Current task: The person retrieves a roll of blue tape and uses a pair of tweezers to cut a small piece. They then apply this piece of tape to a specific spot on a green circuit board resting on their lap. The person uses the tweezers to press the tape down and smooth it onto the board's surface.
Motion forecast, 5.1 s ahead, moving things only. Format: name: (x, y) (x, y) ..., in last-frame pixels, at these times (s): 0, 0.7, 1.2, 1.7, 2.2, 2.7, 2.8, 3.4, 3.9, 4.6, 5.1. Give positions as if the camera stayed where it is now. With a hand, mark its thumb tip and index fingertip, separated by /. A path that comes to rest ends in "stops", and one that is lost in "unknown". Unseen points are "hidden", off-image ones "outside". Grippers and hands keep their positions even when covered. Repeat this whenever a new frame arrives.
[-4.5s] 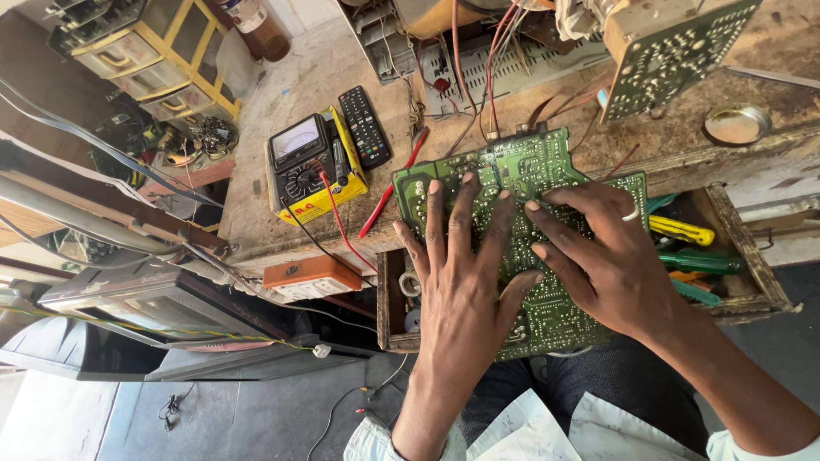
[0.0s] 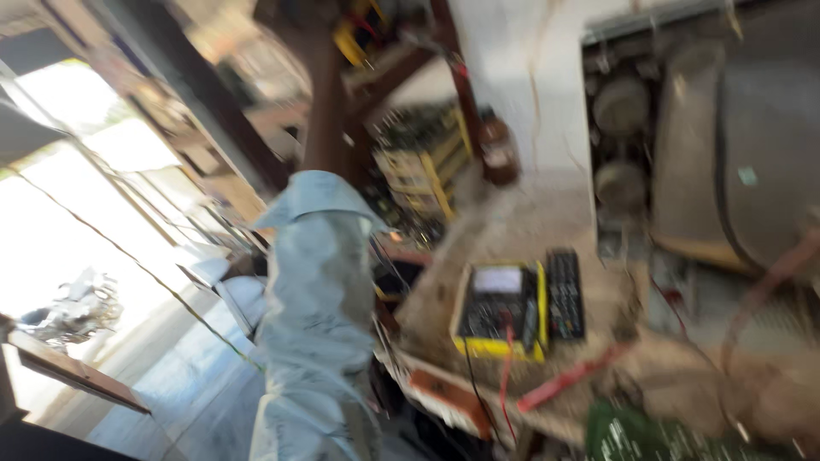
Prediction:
right hand: outside/(613, 414) outside outside outside outside outside outside outside outside outside outside

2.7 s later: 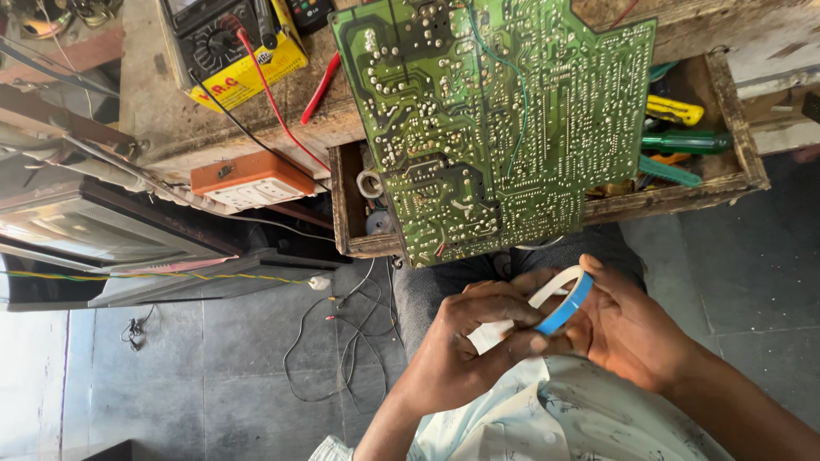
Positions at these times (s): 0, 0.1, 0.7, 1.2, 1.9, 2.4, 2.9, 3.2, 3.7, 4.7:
roll of blue tape: (560, 300) (543, 296) (544, 295) (524, 271) (522, 278) (513, 277) (525, 281) (545, 298) (555, 348) (547, 339)
left hand: (545, 343)/(540, 321) (541, 337)/(537, 317) (532, 338)/(542, 310) (547, 328)/(545, 301) (550, 328)/(561, 305) (555, 321)/(552, 297) (559, 325)/(552, 296) (568, 338)/(557, 305) (566, 346)/(535, 306) (560, 346)/(538, 304)
right hand: (590, 264)/(523, 285) (582, 277)/(525, 275) (577, 264)/(519, 285) (589, 315)/(614, 265) (585, 319)/(625, 287) (566, 316)/(598, 295) (578, 320)/(617, 290) (577, 315)/(616, 279) (563, 314)/(586, 286) (741, 181)/(768, 160)

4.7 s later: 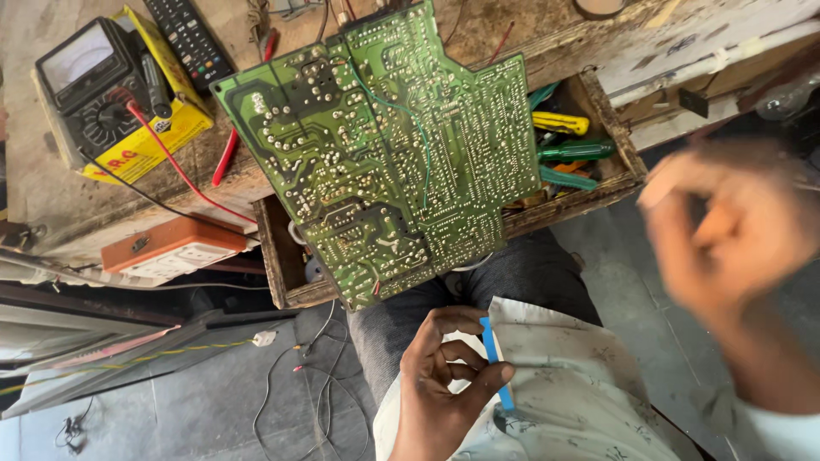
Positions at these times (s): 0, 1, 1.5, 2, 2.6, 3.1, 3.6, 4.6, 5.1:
roll of blue tape: (497, 364) (499, 366) (492, 372) (490, 374) (494, 380) (497, 382) (499, 392) (504, 393) (509, 386)
thin metal scalpel: hidden hidden (646, 301) (582, 334) (555, 335) (547, 343) (552, 349) (576, 345) (564, 366)
left hand: (510, 368)/(483, 331) (512, 370)/(483, 324) (484, 348)/(484, 324) (475, 347)/(475, 327) (487, 358)/(487, 328) (482, 354)/(487, 328) (482, 350)/(487, 333) (480, 352)/(475, 336) (499, 367)/(483, 340)
right hand: (626, 191)/(640, 172) (636, 124)/(633, 105) (701, 304)/(688, 292) (649, 318)/(630, 320) (602, 346)/(595, 322) (570, 364)/(559, 339) (569, 361)/(567, 340) (593, 357)/(582, 349) (611, 406)/(586, 369)

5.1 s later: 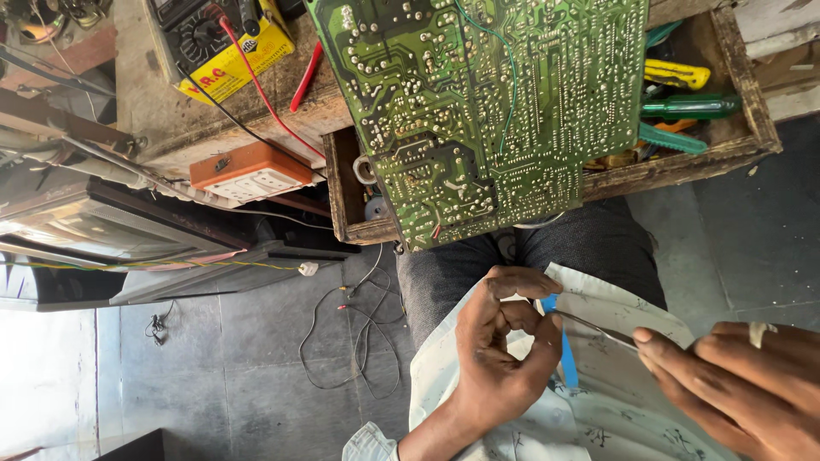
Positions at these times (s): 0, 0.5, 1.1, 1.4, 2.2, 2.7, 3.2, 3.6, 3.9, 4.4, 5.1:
roll of blue tape: (562, 343) (567, 350) (580, 356) (580, 343) (568, 339) (553, 340) (550, 344) (549, 338) (545, 335) (551, 329) (557, 333)
thin metal scalpel: (618, 337) (621, 333) (610, 328) (655, 312) (566, 307) (559, 292) (560, 288) (565, 285) (615, 305) (601, 311) (607, 308)
left hand: (552, 324)/(540, 293) (558, 325)/(569, 300) (577, 329)/(587, 297) (586, 349)/(559, 281) (565, 333)/(568, 314) (545, 304)/(547, 298) (527, 313)/(546, 307) (528, 320)/(536, 309) (527, 316)/(532, 306) (534, 301)/(534, 296) (545, 298)/(539, 299)
right hand: (665, 384)/(644, 342) (667, 385)/(646, 339) (663, 374)/(647, 343) (688, 354)/(676, 318) (611, 334)/(593, 334) (595, 315)/(574, 316) (598, 315)/(573, 317) (600, 311)/(578, 315) (646, 333)/(631, 305) (654, 342)/(629, 314) (649, 327)/(636, 311)

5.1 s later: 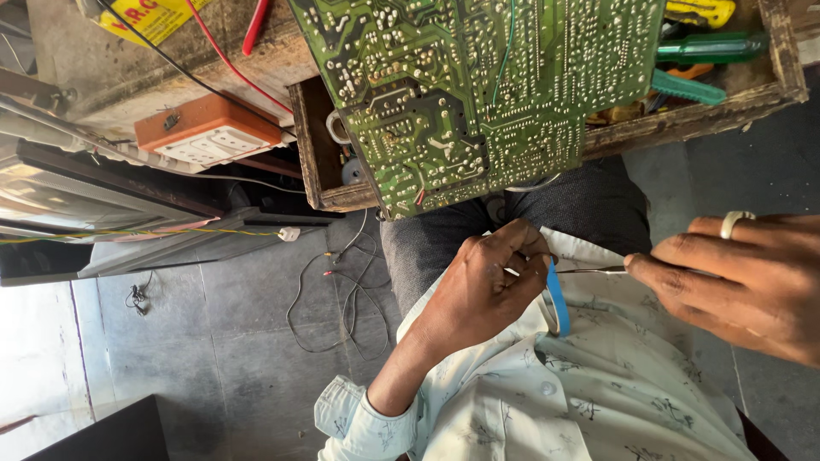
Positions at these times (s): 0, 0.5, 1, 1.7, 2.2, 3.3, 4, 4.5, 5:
roll of blue tape: (555, 301) (557, 302) (557, 302) (566, 302) (563, 302) (566, 306) (592, 267) (606, 261) (571, 229)
thin metal scalpel: (607, 270) (598, 275) (596, 278) (593, 280) (591, 278) outside hidden hidden hidden
small piece of blue tape: hidden hidden hidden hidden hidden (540, 259) (545, 216) (577, 181) (549, 134)
left hand: (543, 263)/(536, 265) (545, 264)/(538, 261) (546, 263)/(538, 261) (555, 263)/(547, 262) (554, 262)/(547, 259) (527, 253)/(534, 253) (524, 213)/(535, 207) (547, 191)/(557, 177) (520, 156)/(534, 134)
right hand: (651, 289)/(638, 272) (657, 304)/(619, 279) (657, 312)/(625, 283) (658, 320)/(614, 278) (659, 323)/(616, 278) outside unknown

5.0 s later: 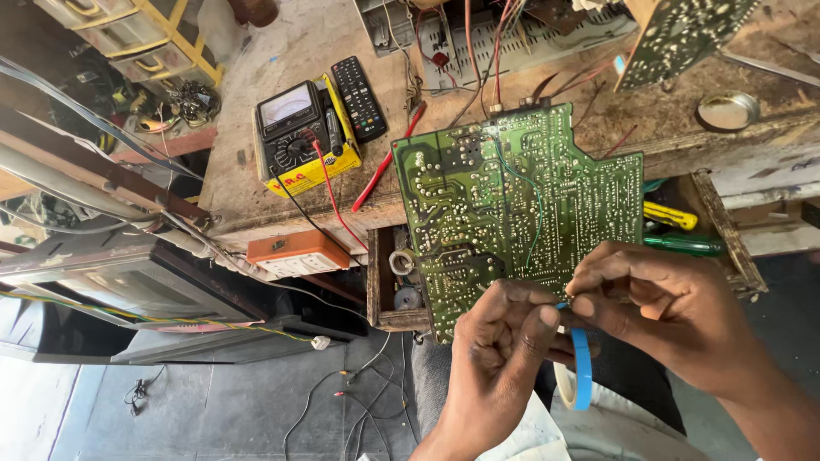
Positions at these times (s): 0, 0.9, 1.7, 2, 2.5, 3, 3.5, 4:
roll of blue tape: (575, 368) (367, 143) (399, 133) (398, 131) (393, 131) (396, 136) (394, 138) hidden
small piece of blue tape: (562, 305) (522, 105) (536, 75) (546, 71) (542, 73) (519, 136) (506, 138) (504, 137)
left hand: (545, 315)/(554, 303) (423, 169)/(428, 144) (468, 149)/(476, 126) (473, 152)/(478, 135) (472, 148)/(474, 131) (471, 148)/(473, 127) (463, 158)/(490, 116) (472, 148)/(490, 115)
right hand: (586, 314)/(573, 297) (515, 166)/(526, 120) (511, 163)/(543, 92) (523, 165)/(547, 90) (527, 162)/(548, 90) (538, 152)/(531, 145) (517, 143)/(525, 153) (515, 143)/(517, 152)

